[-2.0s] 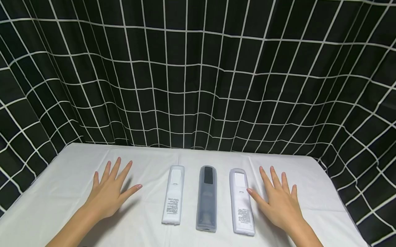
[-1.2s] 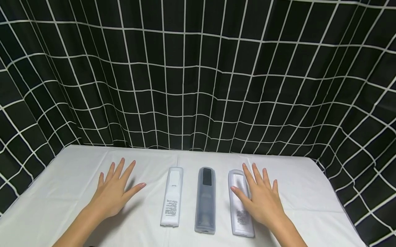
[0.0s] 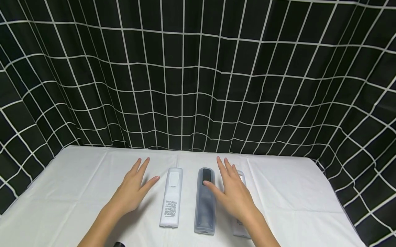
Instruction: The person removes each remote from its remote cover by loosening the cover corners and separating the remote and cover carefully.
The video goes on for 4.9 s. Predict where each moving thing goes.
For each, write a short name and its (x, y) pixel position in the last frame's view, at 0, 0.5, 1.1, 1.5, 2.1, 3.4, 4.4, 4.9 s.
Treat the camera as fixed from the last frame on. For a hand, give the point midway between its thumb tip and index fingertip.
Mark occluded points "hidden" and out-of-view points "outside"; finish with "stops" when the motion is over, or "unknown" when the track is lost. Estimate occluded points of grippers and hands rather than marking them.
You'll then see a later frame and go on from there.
left hand: (166, 163) (169, 162) (173, 160) (174, 161) (175, 165) (179, 179) stops
right hand: (219, 165) (213, 164) (204, 166) (199, 169) (192, 176) (188, 190) stops

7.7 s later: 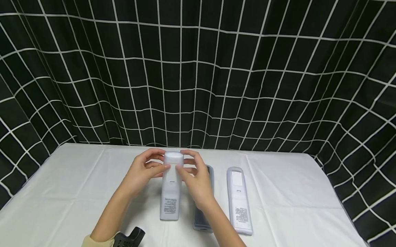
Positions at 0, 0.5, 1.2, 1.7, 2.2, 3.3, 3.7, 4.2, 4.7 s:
left hand: (179, 156) (179, 158) (179, 160) (180, 161) (181, 164) (178, 166) stops

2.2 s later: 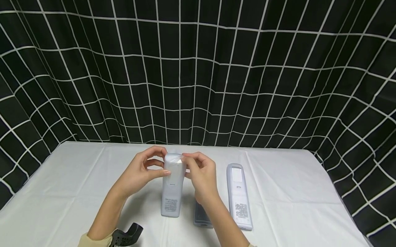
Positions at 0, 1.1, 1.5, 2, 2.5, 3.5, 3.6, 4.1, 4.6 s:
right hand: (193, 154) (190, 157) stops

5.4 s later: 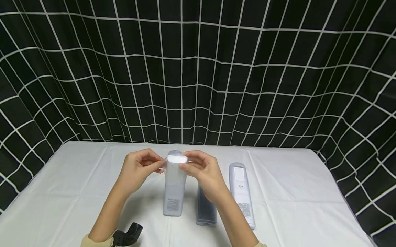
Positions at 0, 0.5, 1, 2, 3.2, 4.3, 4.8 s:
small white remote control: (175, 185) (174, 185) (174, 185) (170, 172) stops
translucent silicone remote cover: (174, 187) (174, 187) (174, 187) (170, 174) stops
left hand: (176, 159) (177, 162) (177, 163) (177, 158) (177, 164) (177, 171) (177, 174)
right hand: (191, 158) (190, 159) (190, 158) (190, 159) (187, 164) (187, 168) (188, 171)

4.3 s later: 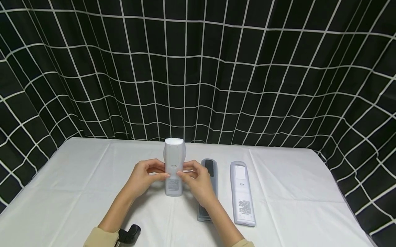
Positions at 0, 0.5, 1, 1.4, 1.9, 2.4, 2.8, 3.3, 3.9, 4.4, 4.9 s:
small white remote control: (174, 167) (173, 168) (174, 167) (174, 167) (176, 165) (172, 166) (172, 174) (172, 178) (176, 171) (180, 167) (180, 168)
translucent silicone remote cover: (174, 171) (173, 172) (174, 172) (174, 172) (175, 171) (170, 171) (169, 177) (169, 180) (172, 171) (174, 168) (174, 168)
left hand: (179, 168) (179, 171) (180, 171) (181, 172) (181, 167) (177, 167) (175, 171) (175, 171) (167, 165) (163, 163) (161, 162)
right hand: (189, 166) (190, 169) (190, 170) (190, 170) (190, 167) (199, 160) (205, 153) (200, 159) (208, 158) (210, 159) (211, 160)

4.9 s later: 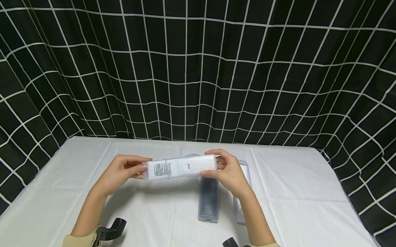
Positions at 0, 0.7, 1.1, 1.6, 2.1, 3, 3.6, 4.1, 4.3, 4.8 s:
small white remote control: (181, 167) (183, 166) (184, 166) (185, 166) (187, 166) (188, 165) stops
translucent silicone remote cover: (175, 167) (174, 167) (174, 167) (174, 167) (173, 167) (170, 168) (168, 167) (167, 167) (166, 167) (163, 168)
left hand: (162, 161) (160, 161) (159, 161) (158, 161) (158, 161) (155, 161) (154, 161) (152, 161) stops
right hand: (212, 159) (213, 160) (214, 159) (215, 159) (216, 159) (218, 159) stops

